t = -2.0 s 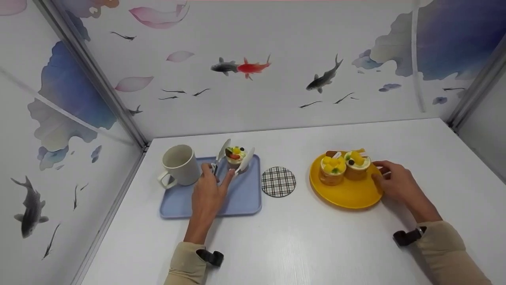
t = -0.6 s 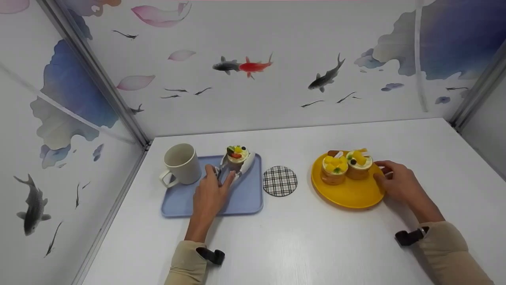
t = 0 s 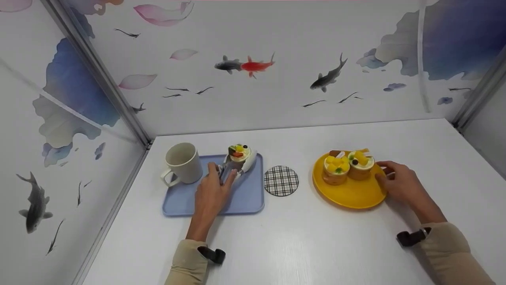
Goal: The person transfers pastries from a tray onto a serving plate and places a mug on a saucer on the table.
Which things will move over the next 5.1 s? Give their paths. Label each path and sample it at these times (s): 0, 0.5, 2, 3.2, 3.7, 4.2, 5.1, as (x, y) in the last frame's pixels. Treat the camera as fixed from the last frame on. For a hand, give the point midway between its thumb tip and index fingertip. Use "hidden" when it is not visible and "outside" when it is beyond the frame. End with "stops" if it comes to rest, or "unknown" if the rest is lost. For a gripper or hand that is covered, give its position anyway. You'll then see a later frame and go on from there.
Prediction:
metal tongs with white tips: (229, 173) (230, 172) (253, 174) (285, 192) (292, 200) (304, 204) (331, 199)
cream pastry with strawberry and mixed fruit: (239, 154) (241, 153) (269, 155) (308, 176) (318, 185) (333, 190) (361, 188)
left hand: (232, 172) (233, 171) (258, 173) (288, 190) (296, 197) (310, 200) (337, 197)

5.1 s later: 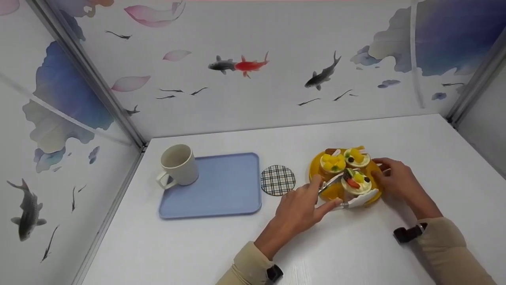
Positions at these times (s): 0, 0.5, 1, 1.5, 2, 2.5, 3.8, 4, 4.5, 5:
metal tongs with white tips: (328, 197) (330, 194) (332, 193) (328, 184) (320, 180) (313, 177) (269, 175) (263, 177) (248, 181) (233, 188)
left hand: (333, 195) (335, 191) (336, 191) (330, 181) (324, 178) (316, 172) (273, 176) (267, 178) (252, 180) (236, 187)

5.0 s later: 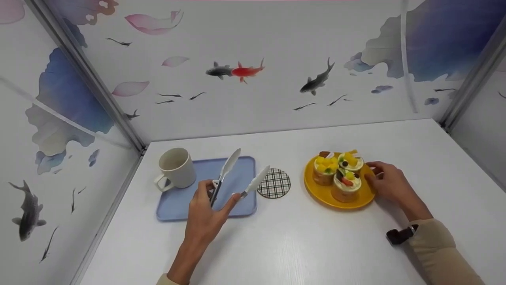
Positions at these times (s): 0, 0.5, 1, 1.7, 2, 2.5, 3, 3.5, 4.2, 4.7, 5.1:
metal tongs with white tips: (229, 191) (214, 197) (206, 206) (203, 219) (202, 220) (196, 220) stops
left hand: (232, 189) (216, 193) (210, 201) (208, 212) (206, 213) (202, 199) (189, 178) (171, 163) (164, 173) (166, 176) (166, 177)
right hand: (367, 172) (368, 171) (368, 171) (367, 172) (367, 172) (368, 172) (369, 162) (371, 145) (316, 166) (292, 176) (287, 182)

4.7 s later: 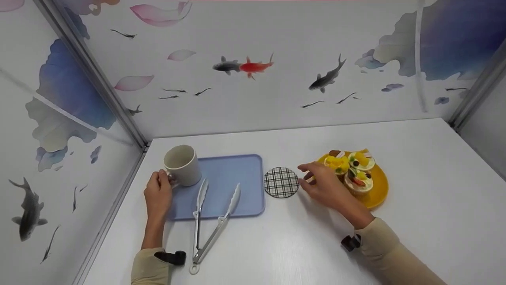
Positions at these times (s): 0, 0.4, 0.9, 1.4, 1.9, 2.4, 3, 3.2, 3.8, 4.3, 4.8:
off-white mug: (183, 165) (182, 166) (182, 165) (185, 168) (181, 161) (202, 161) (226, 162) (234, 161) (258, 161) (272, 163) (278, 165)
left hand: (171, 174) (171, 175) (171, 175) (168, 173) (164, 169) (182, 165) (202, 164) (211, 162) (236, 160) (251, 161) (258, 162)
right hand: (302, 175) (296, 181) (296, 185) stops

